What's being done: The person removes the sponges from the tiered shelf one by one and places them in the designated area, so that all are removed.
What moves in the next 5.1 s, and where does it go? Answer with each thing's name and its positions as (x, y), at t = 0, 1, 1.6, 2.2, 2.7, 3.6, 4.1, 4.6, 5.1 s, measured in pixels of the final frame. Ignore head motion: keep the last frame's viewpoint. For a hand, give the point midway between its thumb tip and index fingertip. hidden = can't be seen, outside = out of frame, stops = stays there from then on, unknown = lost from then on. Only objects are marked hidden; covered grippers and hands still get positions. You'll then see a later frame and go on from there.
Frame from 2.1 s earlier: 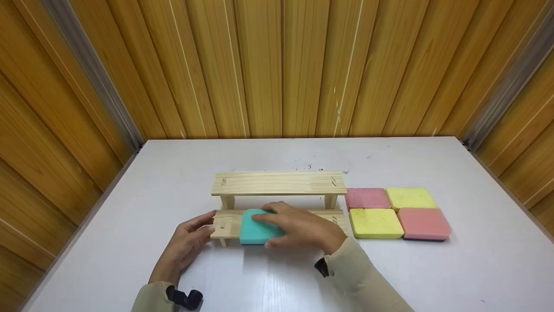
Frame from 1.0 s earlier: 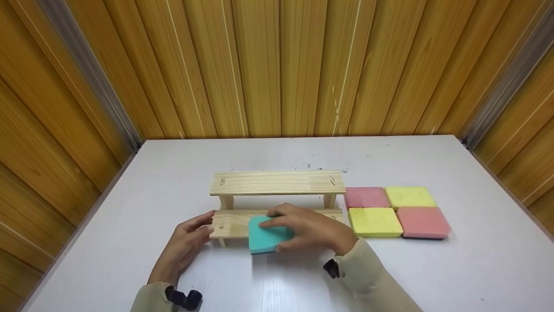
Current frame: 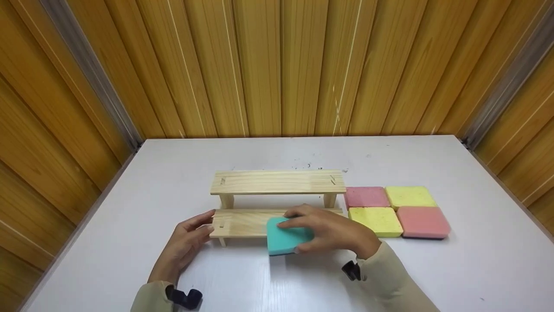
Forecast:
teal sponge: (291, 235) (319, 233) (334, 231) (350, 232) (363, 233) (376, 236) (380, 240) (381, 244) (381, 248)
right hand: (293, 242) (321, 240) (336, 239) (352, 239) (362, 238) (374, 241) (378, 245) (379, 248) (378, 252)

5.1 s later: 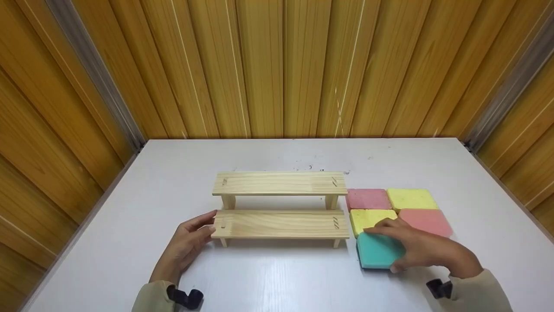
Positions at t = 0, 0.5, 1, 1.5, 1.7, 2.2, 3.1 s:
right hand: (379, 254) (379, 255) (379, 255) (379, 257) (380, 256) (381, 256) (381, 236)

